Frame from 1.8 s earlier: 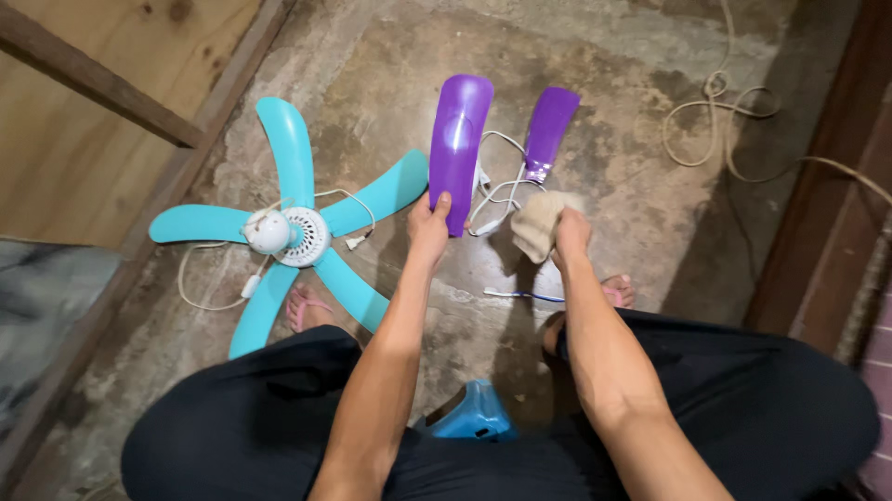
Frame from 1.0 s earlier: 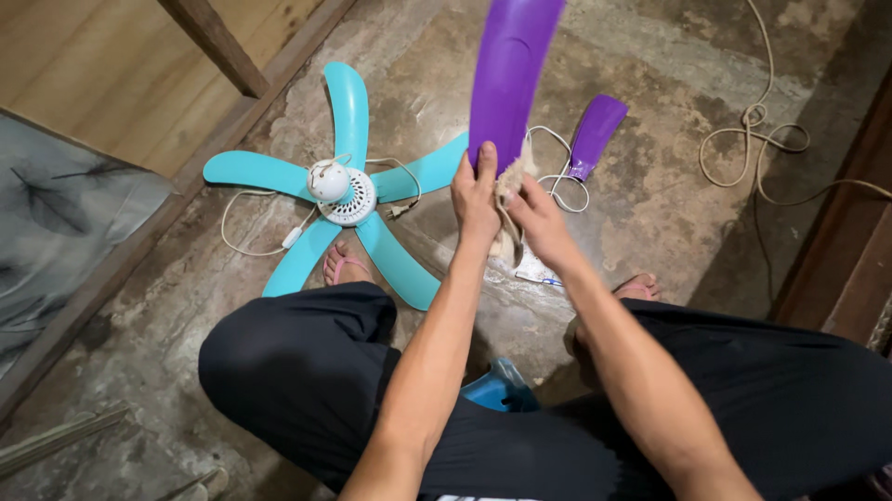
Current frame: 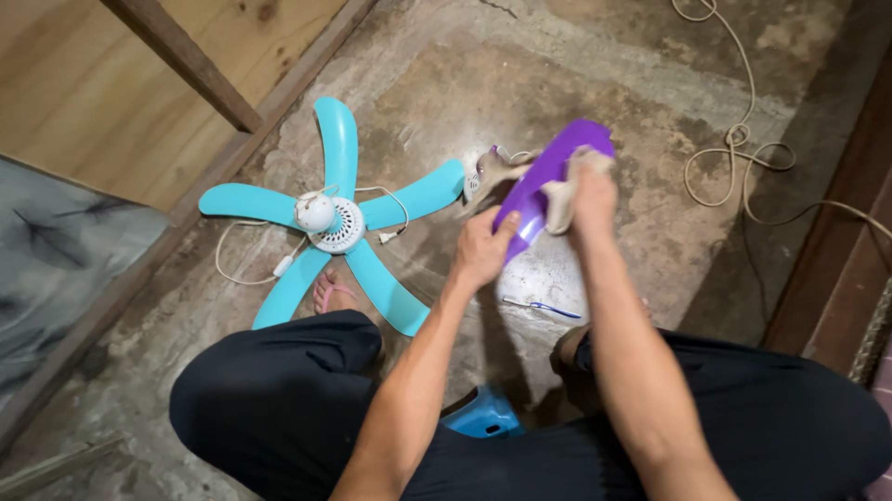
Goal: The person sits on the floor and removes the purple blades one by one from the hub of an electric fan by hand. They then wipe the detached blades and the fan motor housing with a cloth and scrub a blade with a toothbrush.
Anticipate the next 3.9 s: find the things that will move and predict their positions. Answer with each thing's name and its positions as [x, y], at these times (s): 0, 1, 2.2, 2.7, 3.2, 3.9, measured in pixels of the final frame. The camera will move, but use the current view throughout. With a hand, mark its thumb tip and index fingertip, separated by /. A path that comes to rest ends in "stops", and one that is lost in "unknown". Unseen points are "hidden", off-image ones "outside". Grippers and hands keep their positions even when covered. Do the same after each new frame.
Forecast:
purple fan blade: [548, 181] [542, 154] [538, 128] [498, 164] [446, 163] [477, 132]
beige cloth: [560, 188] [558, 221] [516, 193] [570, 170] [515, 213] [499, 204]
left hand: [512, 216]/[510, 214] [505, 198]/[505, 199] [494, 162]/[498, 166] [452, 174]/[455, 168] [447, 184]/[457, 173] [465, 180]/[462, 159]
right hand: [585, 165]/[572, 172] [532, 193]/[522, 198] [530, 155]/[522, 156] [566, 143]/[554, 147] [521, 184]/[509, 184] [494, 210]/[495, 186]

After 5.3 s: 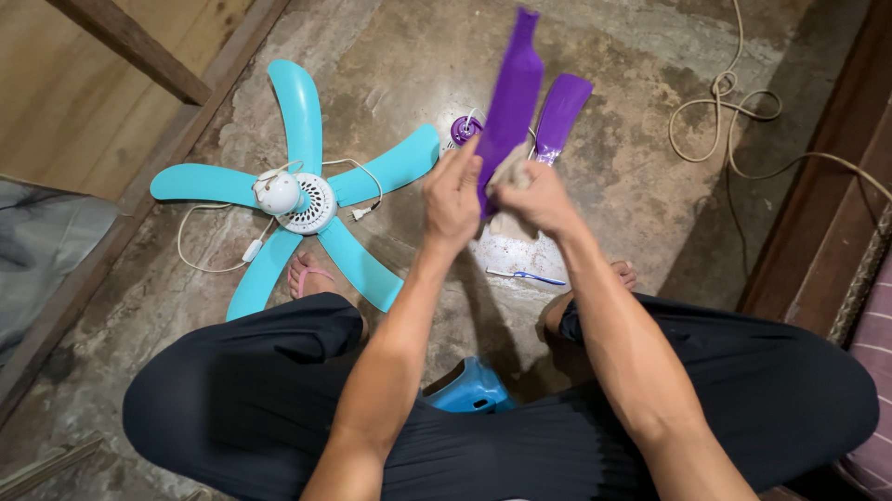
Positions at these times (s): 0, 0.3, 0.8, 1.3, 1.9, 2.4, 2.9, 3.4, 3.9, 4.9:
purple fan blade: [511, 109] [483, 108] [493, 117] [524, 159] [515, 196] [500, 110] [389, 134] [499, 164] [500, 168] [511, 207]
beige cloth: [510, 188] [522, 193] [541, 172] [547, 166] [573, 159] [560, 172] [486, 228] [505, 230] [507, 220] [552, 199]
left hand: [477, 155]/[479, 131] [456, 145]/[455, 123] [466, 152]/[463, 131] [496, 172]/[501, 154] [484, 193]/[491, 184] [418, 142]/[417, 133] [377, 142]/[391, 143] [491, 177]/[491, 179] [491, 182]/[492, 173] [506, 187]/[505, 199]
right hand: [499, 192]/[507, 192] [546, 148]/[519, 155] [566, 130]/[526, 130] [556, 137]/[544, 132] [568, 122]/[557, 129] [588, 121]/[571, 119] [505, 166]/[491, 176] [495, 166]/[494, 182] [500, 156]/[499, 179] [557, 125]/[546, 135]

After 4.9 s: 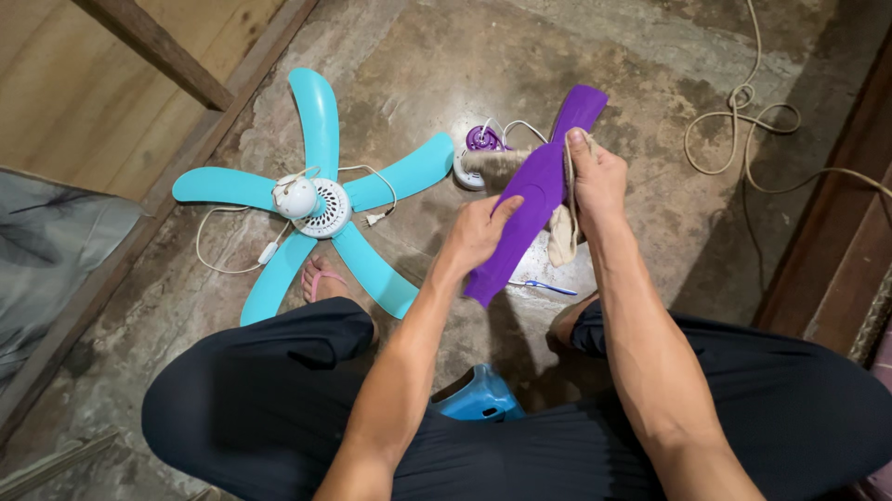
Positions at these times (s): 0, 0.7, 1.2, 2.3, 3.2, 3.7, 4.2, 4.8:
purple fan blade: [521, 216] [506, 223] [503, 212] [422, 165] [450, 137] [477, 134] [532, 214] [528, 226]
beige cloth: [562, 209] [545, 184] [526, 206] [494, 226] [501, 194] [482, 239] [576, 169] [561, 171]
left hand: [518, 196]/[515, 207] [507, 196]/[505, 206] [498, 187]/[499, 200] [436, 170]/[443, 165] [463, 165]/[468, 163] [468, 161]/[464, 164] [528, 219]/[517, 235] [526, 225]/[513, 245]
right hand: [568, 136]/[557, 146] [552, 147]/[544, 149] [520, 173]/[514, 173] [498, 195]/[488, 196] [494, 187]/[512, 166] [487, 195]/[485, 197] [578, 147]/[564, 146] [566, 153]/[557, 147]

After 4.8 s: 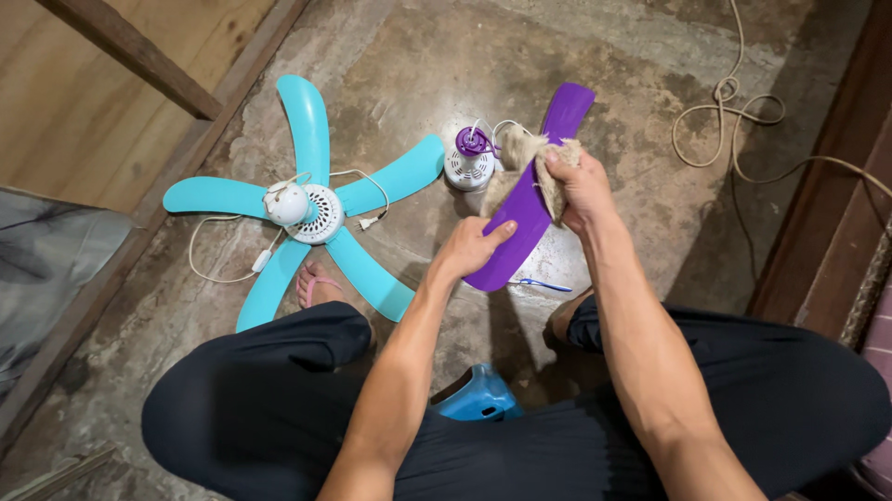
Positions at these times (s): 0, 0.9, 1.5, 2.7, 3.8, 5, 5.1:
purple fan blade: [519, 223] [512, 216] [512, 178] [483, 101] [501, 126] [508, 189] [510, 189]
beige cloth: [549, 167] [544, 174] [527, 173] [488, 189] [493, 184] [568, 171] [563, 190]
left hand: [516, 223]/[505, 242] [516, 213]/[508, 232] [486, 186]/[462, 180] [459, 171]/[463, 159] [451, 170]/[454, 169] [468, 190]/[468, 188] [470, 191]/[472, 187]
right hand: [553, 149]/[544, 144] [553, 145]/[540, 147] [513, 175]/[515, 165] [482, 186]/[476, 179] [486, 178]/[482, 180] [578, 126]/[563, 129] [573, 134]/[565, 132]

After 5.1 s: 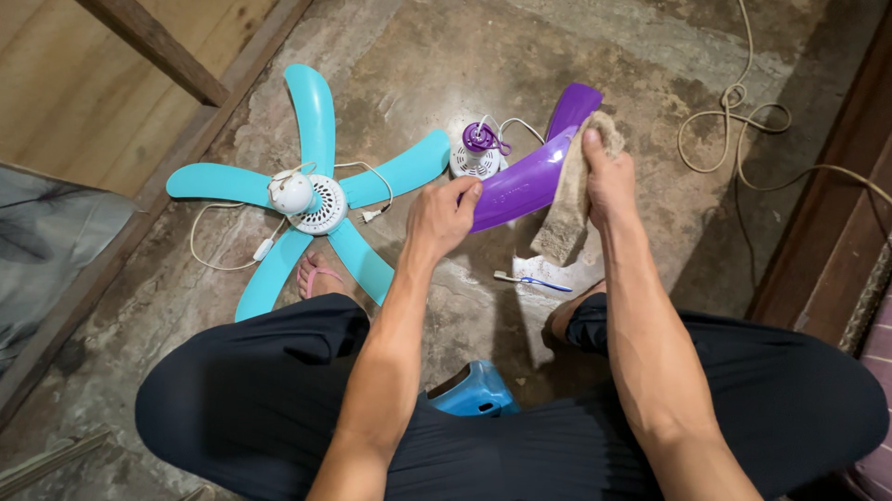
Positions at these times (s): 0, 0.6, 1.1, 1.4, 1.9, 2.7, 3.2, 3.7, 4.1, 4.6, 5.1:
purple fan blade: [519, 188] [520, 195] [521, 195] [526, 192] [516, 194] [489, 154] [454, 155] [468, 173] [460, 179] [525, 229] [490, 218]
beige cloth: [571, 192] [569, 191] [572, 152] [582, 170] [567, 149] [548, 191] [500, 203] [555, 199] [503, 213] [567, 175] [512, 191]
left hand: [479, 188]/[480, 185] [489, 193]/[490, 187] [488, 195]/[491, 188] [487, 194]/[490, 186] [482, 195]/[484, 187] [431, 165]/[376, 154] [439, 154]/[450, 153] [464, 166]/[472, 170] [449, 162]/[448, 156] [524, 201]/[512, 189] [489, 187]/[483, 178]
right hand: [585, 136]/[576, 134] [570, 145]/[571, 144] [562, 147]/[572, 142] [585, 131]/[581, 140] [554, 156]/[571, 141] [568, 153]/[565, 134] [507, 176]/[506, 169] [530, 190]/[525, 185] [482, 204]/[479, 200] [565, 148]/[556, 148] [513, 165]/[506, 166]

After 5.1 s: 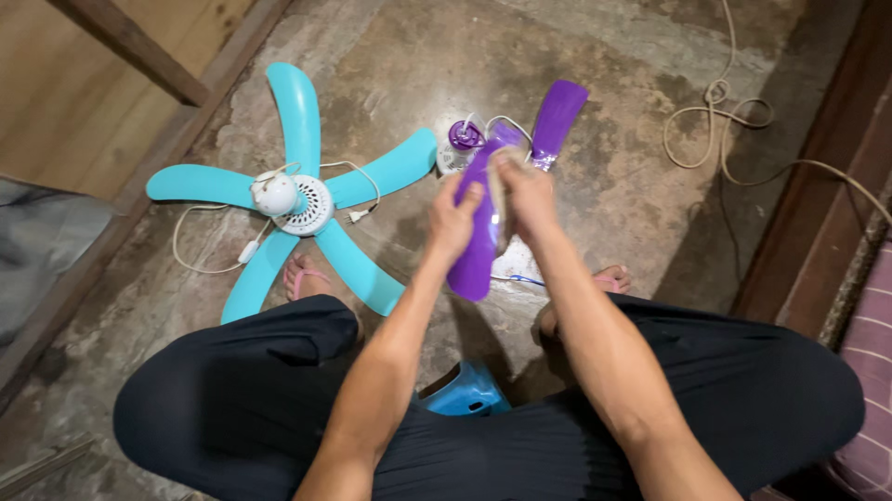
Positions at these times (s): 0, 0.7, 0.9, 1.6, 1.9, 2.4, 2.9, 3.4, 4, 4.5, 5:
purple fan blade: [481, 216] [498, 232] [505, 226] [467, 192] [466, 185] [465, 182] [444, 169] [446, 174] [428, 156] [463, 175] [470, 206]
beige cloth: [503, 188] [522, 167] [552, 163] [551, 192] [546, 201] stops
blue and white toothbrush: [524, 278] [524, 278] [524, 278] [524, 278] [532, 263] [539, 174] [449, 202] [427, 204] [433, 226] [441, 212] [485, 165]
left hand: [479, 185]/[473, 176] [498, 194]/[492, 186] [505, 196]/[499, 188] [463, 181]/[475, 176] [461, 175]/[481, 174] [456, 172]/[475, 166] [427, 160]/[454, 155] [415, 159]/[455, 165] [391, 151]/[437, 149] [431, 159]/[466, 161] [466, 186]/[483, 188]
right hand: [503, 163]/[495, 163] [512, 158]/[515, 155] [548, 138]/[541, 143] [552, 225]/[573, 215] [521, 279]/[518, 268] [532, 202]/[533, 195] [495, 174]/[506, 176] [491, 180]/[506, 181] [483, 198]/[496, 192] [491, 183]/[514, 182] [523, 147]/[545, 157]

